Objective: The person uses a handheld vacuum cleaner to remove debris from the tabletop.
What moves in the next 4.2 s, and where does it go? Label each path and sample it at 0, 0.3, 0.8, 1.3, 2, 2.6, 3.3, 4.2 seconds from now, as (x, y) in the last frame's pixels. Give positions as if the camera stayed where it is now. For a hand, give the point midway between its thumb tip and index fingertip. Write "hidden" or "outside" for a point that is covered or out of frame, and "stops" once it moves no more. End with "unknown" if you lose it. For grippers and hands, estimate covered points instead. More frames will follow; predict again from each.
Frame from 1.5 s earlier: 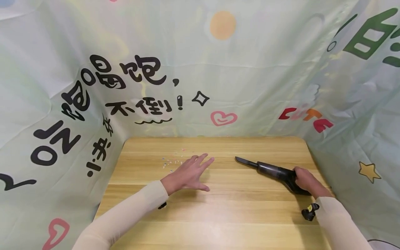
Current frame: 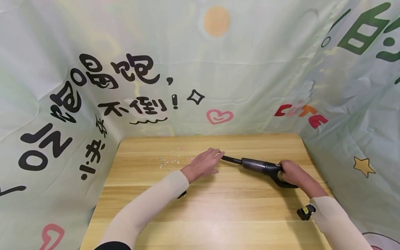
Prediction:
black handheld vacuum cleaner: (263, 167) (259, 168) (254, 167) (246, 168) (243, 171) (241, 172) (241, 172) (239, 167)
left hand: (225, 163) (227, 162) (227, 161) (222, 167) (219, 173) stops
right hand: (286, 171) (282, 170) (276, 171) (267, 171) (265, 175) (261, 173) (262, 173) (256, 164)

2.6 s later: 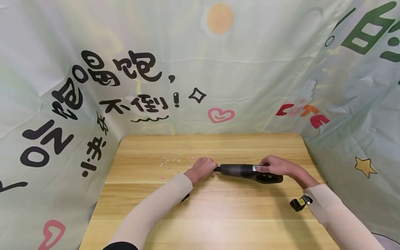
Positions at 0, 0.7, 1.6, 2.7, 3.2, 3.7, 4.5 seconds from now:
black handheld vacuum cleaner: (242, 171) (242, 171) (240, 166) (239, 166) (237, 166) (234, 166) (229, 167)
left hand: (218, 174) (220, 174) (219, 172) (219, 170) (217, 171) (214, 172) (209, 172)
right hand: (262, 172) (263, 172) (258, 164) (257, 164) (254, 163) (252, 164) (246, 164)

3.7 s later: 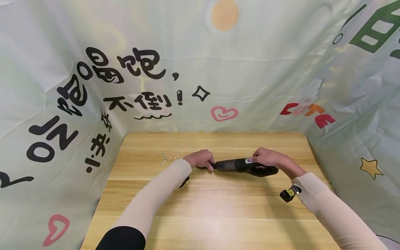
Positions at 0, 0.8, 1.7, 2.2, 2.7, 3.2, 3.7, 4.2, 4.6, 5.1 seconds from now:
black handheld vacuum cleaner: (237, 165) (232, 166) (232, 162) (232, 160) (233, 158) (240, 157) (243, 159) (239, 155) (233, 151) (229, 147)
left hand: (216, 171) (212, 171) (213, 165) (214, 162) (216, 160) (222, 162) (225, 163) (222, 159) (218, 154) (215, 151)
right hand: (255, 163) (249, 163) (249, 161) (250, 159) (251, 156) (257, 154) (263, 155) (259, 153) (252, 150) (247, 143)

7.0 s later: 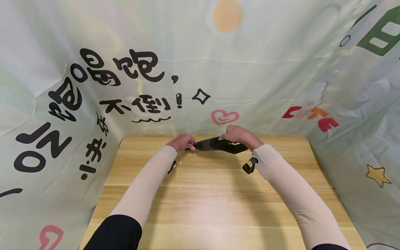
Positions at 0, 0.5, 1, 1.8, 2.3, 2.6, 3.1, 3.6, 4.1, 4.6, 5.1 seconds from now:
black handheld vacuum cleaner: (212, 144) (207, 144) (202, 145) (200, 145) (202, 145) (202, 145) (203, 145) (206, 147) (209, 149) (211, 150) (212, 153)
left hand: (198, 148) (193, 149) (189, 151) (186, 153) (188, 153) (188, 153) (190, 154) (195, 156) (197, 157) (200, 159) (199, 163)
right hand: (228, 140) (223, 140) (217, 141) (216, 140) (217, 140) (217, 140) (218, 140) (222, 141) (225, 142) (227, 143) (229, 146)

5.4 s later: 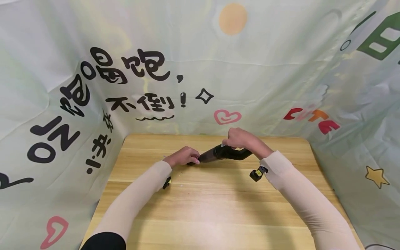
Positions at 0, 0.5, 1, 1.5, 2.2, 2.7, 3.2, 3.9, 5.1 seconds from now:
black handheld vacuum cleaner: (216, 153) (218, 158) (220, 163) (221, 167) (222, 171) (223, 173) (219, 170) (217, 170) (214, 177)
left hand: (203, 163) (205, 167) (206, 172) (205, 177) (204, 185) (204, 187) (201, 180) (198, 181) (196, 184)
right hand: (232, 145) (235, 151) (237, 156) (238, 159) (239, 164) (241, 166) (238, 164) (235, 165) (232, 176)

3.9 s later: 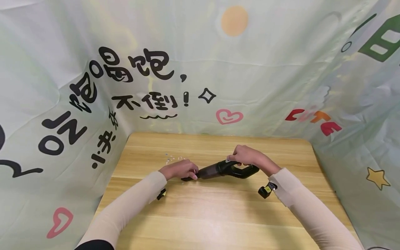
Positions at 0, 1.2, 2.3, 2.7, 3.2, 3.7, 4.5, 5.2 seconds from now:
black handheld vacuum cleaner: (218, 169) (215, 175) (216, 167) (218, 165) (220, 162) (220, 160) (220, 156) (217, 153)
left hand: (199, 179) (197, 182) (199, 174) (200, 171) (202, 167) (203, 165) (203, 161) (201, 158)
right hand: (236, 163) (232, 174) (233, 166) (234, 163) (238, 160) (238, 159) (238, 155) (234, 150)

